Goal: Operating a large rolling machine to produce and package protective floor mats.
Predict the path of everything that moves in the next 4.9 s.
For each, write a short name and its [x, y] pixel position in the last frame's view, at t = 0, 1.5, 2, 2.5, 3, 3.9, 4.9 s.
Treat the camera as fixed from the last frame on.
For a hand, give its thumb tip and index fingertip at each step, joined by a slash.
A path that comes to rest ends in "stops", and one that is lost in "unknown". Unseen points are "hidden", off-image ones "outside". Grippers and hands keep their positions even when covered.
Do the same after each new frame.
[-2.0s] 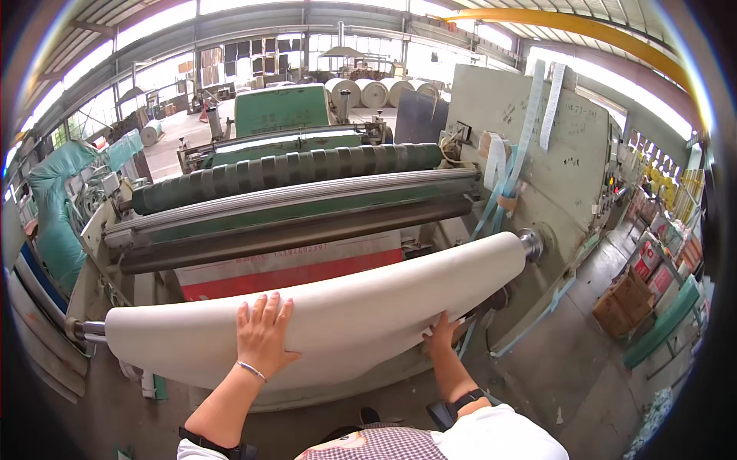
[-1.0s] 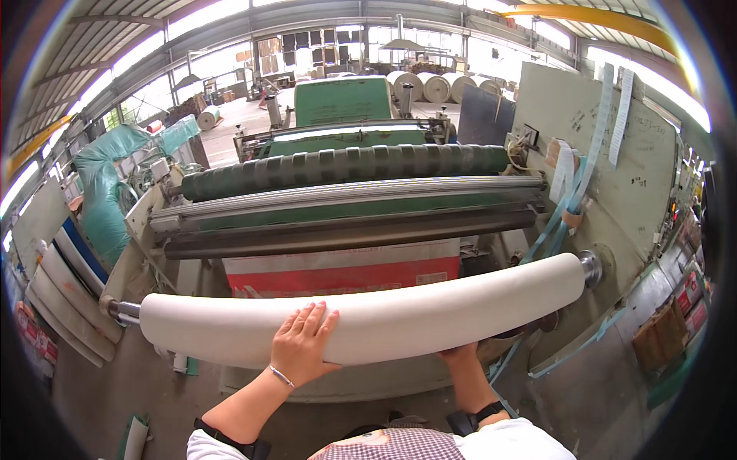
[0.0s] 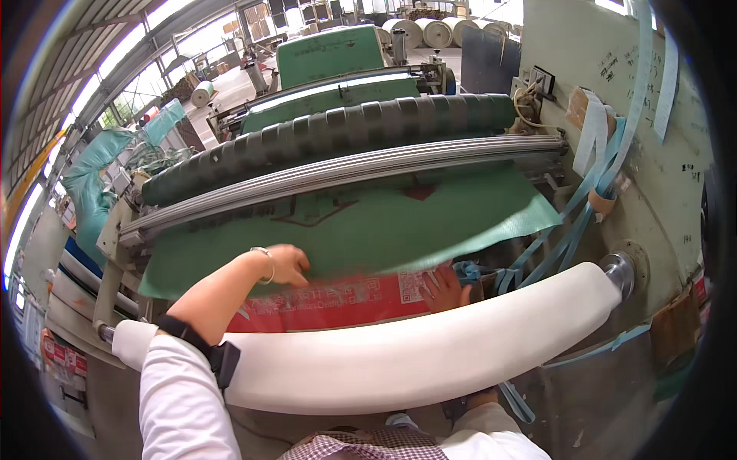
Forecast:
green and white floor mat roll: [374, 366] [349, 368] [353, 371] [367, 387] [386, 290] [421, 340] [367, 347]
green and white floor mat roll: [346, 230] [323, 267] stops
small white adhesive labels: hidden hidden [609, 384] [627, 335] [599, 180] [529, 340] [520, 370]
left hand: [303, 283]/[304, 264] [201, 349]/[176, 329] [170, 408]/[179, 400] [89, 331]/[97, 318] [125, 268]/[132, 275] [359, 343]/[364, 343] [256, 395]/[273, 381]
right hand: [470, 284]/[446, 268] [587, 345]/[571, 325] [588, 394]/[607, 374] [617, 316]/[632, 336] [551, 179]/[599, 180] [451, 367]/[516, 340] [502, 383]/[532, 374]

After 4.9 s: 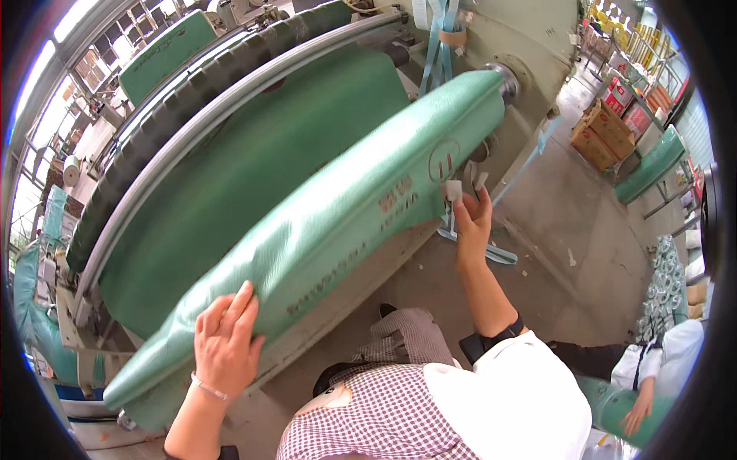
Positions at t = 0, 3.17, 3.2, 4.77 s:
green and white floor mat roll: [317, 236] [484, 398] [505, 403] hidden
green and white floor mat roll: [242, 167] [242, 167] [242, 167] [317, 148]
left hand: [254, 341]/[254, 305] [401, 421]/[411, 388] [420, 425]/[437, 392] [331, 385]/[333, 384]
right hand: [454, 203]/[477, 187] [475, 452]/[503, 425] [496, 455]/[527, 430] [427, 232]/[424, 232]

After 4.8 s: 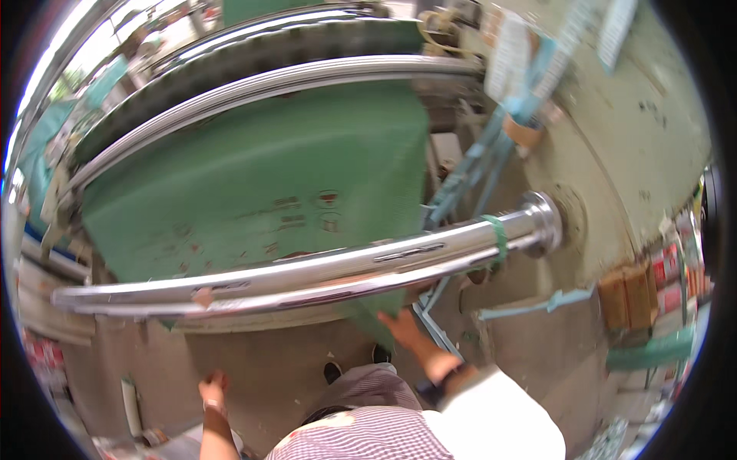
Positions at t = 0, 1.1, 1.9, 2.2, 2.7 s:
green and white floor mat roll: [271, 195] [125, 288] [311, 245] [303, 244] [254, 253]
right hand: [380, 314]/[382, 309] [530, 177]/[512, 183] [681, 245]/[686, 220] [680, 236]/[685, 218] [347, 297]/[334, 252]

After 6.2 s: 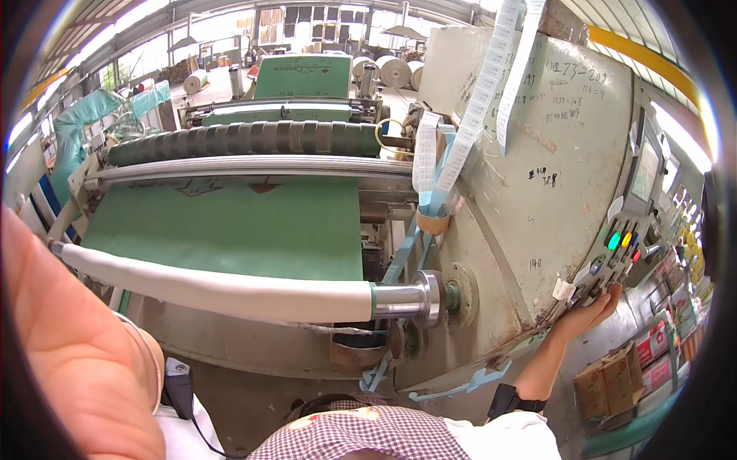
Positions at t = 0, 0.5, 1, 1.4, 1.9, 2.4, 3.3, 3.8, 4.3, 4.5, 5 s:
green and white floor mat roll: [219, 293] [219, 293] [219, 293] [201, 290] [207, 288] [211, 288] [201, 291] [205, 288] [205, 288] [204, 289] [199, 288]

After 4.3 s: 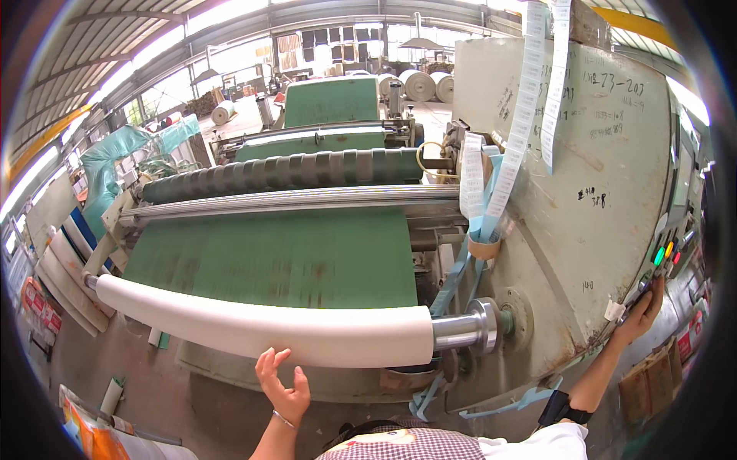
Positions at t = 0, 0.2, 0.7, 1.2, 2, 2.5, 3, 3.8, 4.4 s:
green and white floor mat roll: [263, 331] [262, 332] [257, 332] [260, 330] [260, 333] [287, 320] stops
long strip of white labels on blue backing: [526, 115] [526, 115] [526, 115] [526, 115] [526, 115] [526, 115] [527, 120] [515, 127] [523, 129]
left hand: [296, 373]/[272, 351] [296, 373]/[272, 351] [297, 372]/[273, 352] [298, 374]/[273, 352] [299, 371]/[277, 349] [442, 255]/[435, 233] [506, 206]/[499, 210] [489, 200]/[475, 205] [478, 208]/[475, 217]
right hand: [651, 294]/[662, 278] [650, 293]/[660, 277] [651, 293]/[661, 277] [651, 293]/[661, 277] [652, 295]/[662, 279] [618, 337]/[639, 321] [502, 231]/[507, 218] [496, 245]/[498, 242] [484, 227]/[487, 195]

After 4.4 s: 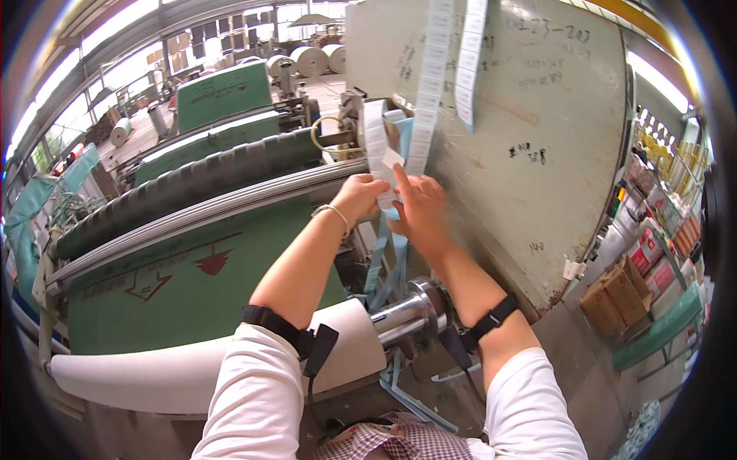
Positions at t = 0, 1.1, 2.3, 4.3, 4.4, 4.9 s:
green and white floor mat roll: [213, 371] [225, 387] [216, 398] [198, 375] [195, 380] [148, 374]
green printed floor mat sheet: hidden hidden hidden [175, 284] [185, 295] [173, 307]
small white adhesive labels: [393, 159] hidden [615, 322] hidden hidden hidden
left hand: [388, 181]/[387, 191] [288, 389]/[282, 338] [291, 385]/[277, 334] [163, 334]/[172, 319] [151, 372]/[153, 344] [148, 434]/[128, 412]
right hand: [399, 201]/[397, 167] [601, 250]/[620, 252] [573, 327]/[616, 328] [257, 322]/[244, 302] [270, 327]/[260, 310] [317, 390]/[308, 381]

